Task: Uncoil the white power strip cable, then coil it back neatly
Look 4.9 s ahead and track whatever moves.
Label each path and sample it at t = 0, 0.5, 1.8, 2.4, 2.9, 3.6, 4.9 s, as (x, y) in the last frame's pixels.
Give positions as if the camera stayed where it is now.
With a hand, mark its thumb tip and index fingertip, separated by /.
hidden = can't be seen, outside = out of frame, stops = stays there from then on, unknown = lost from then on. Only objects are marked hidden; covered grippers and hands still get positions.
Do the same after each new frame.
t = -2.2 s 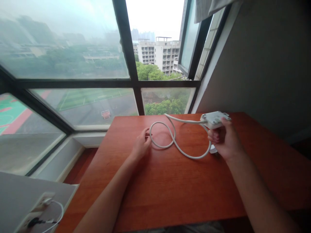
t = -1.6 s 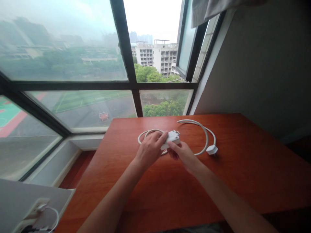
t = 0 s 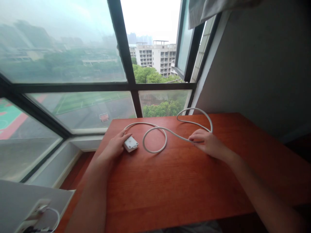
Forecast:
left hand: (122, 146)/(132, 135) (125, 136)/(132, 129) (146, 140)/(148, 139) (147, 142)/(150, 141) (146, 139)/(148, 136) (147, 142)/(149, 138) (126, 134)/(127, 132)
right hand: (193, 143)/(189, 142) (186, 148)/(179, 146) (193, 108)/(190, 108) (240, 112)/(241, 110) (238, 143)/(240, 145) (202, 130)/(202, 124) (210, 135)/(208, 132)

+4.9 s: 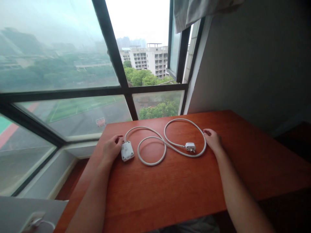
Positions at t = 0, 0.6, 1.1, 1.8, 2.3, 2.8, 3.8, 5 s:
white power strip with cable: (127, 151) (127, 151) (130, 155) (126, 151) (126, 150) (125, 149) (123, 150) (122, 147)
left hand: (121, 139)/(123, 137) (122, 137)/(123, 134) (132, 139)/(135, 136) (161, 139)/(164, 137) (175, 131)/(174, 132) (152, 116)/(154, 121) (123, 117)/(128, 124) (170, 130)/(171, 135)
right hand: (205, 134)/(203, 131) (198, 134)/(195, 132) (181, 142)/(178, 139) (179, 137)/(177, 134) (176, 140)/(172, 136) (194, 126)/(193, 121) (163, 121)/(162, 125) unknown

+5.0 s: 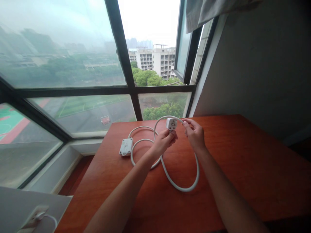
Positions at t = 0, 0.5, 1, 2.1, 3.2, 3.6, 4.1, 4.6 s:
left hand: (176, 132)/(177, 138) (162, 123)/(165, 123) (152, 121)/(156, 122) (165, 128)/(161, 136) (165, 131)/(161, 136) (162, 133)/(160, 137) (149, 116)/(149, 122) (150, 121)/(153, 129)

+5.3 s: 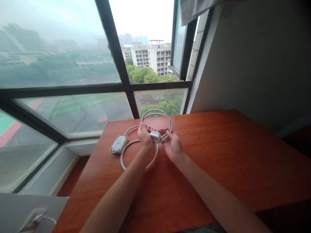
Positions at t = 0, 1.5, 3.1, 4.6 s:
white power strip with cable: (119, 144) (118, 144) (118, 143) (144, 143)
left hand: (143, 120)/(147, 128) (163, 125)/(161, 127) (175, 136)/(189, 127) (154, 123)/(150, 121)
right hand: (166, 131)/(167, 131) (175, 124)/(176, 123) (167, 132)/(166, 125) (165, 131)/(163, 129)

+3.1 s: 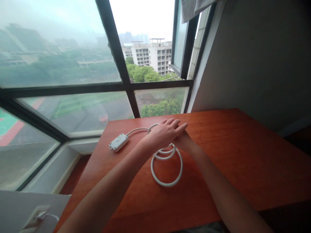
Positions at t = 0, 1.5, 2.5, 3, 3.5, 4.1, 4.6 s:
white power strip with cable: (119, 142) (145, 143) (131, 148) (133, 149) (133, 150) (132, 148) (128, 146)
left hand: (176, 135)/(190, 126) (154, 122)/(150, 120) (158, 136)/(155, 135) (159, 132)/(155, 135) (157, 133)/(152, 134) (146, 123)/(146, 124) (124, 100)/(127, 103)
right hand: (167, 132)/(167, 124) (166, 130)/(164, 128) (167, 132)/(165, 135) (168, 133)/(165, 135) (170, 127)/(167, 126) (171, 131)/(169, 128) (196, 101)/(197, 97)

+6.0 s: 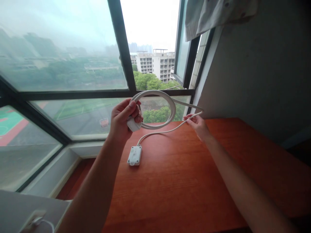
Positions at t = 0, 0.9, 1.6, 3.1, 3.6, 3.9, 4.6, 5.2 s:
white power strip with cable: (135, 155) (155, 152) (158, 153) (158, 153) (150, 153) (147, 154) (140, 148) (142, 148)
left hand: (137, 102)/(140, 105) (132, 99)/(134, 103) (144, 115)/(145, 117) (157, 122)/(158, 123) (153, 111)/(155, 113) (158, 119)/(160, 122) (162, 127)/(164, 128) (159, 124)/(160, 127)
right hand: (186, 119)/(188, 117) (195, 117)/(197, 117) (196, 144)/(195, 140) (199, 110)/(197, 113) (195, 110)/(192, 113) (195, 115)/(194, 116) (198, 122)/(193, 123) (193, 133)/(187, 133)

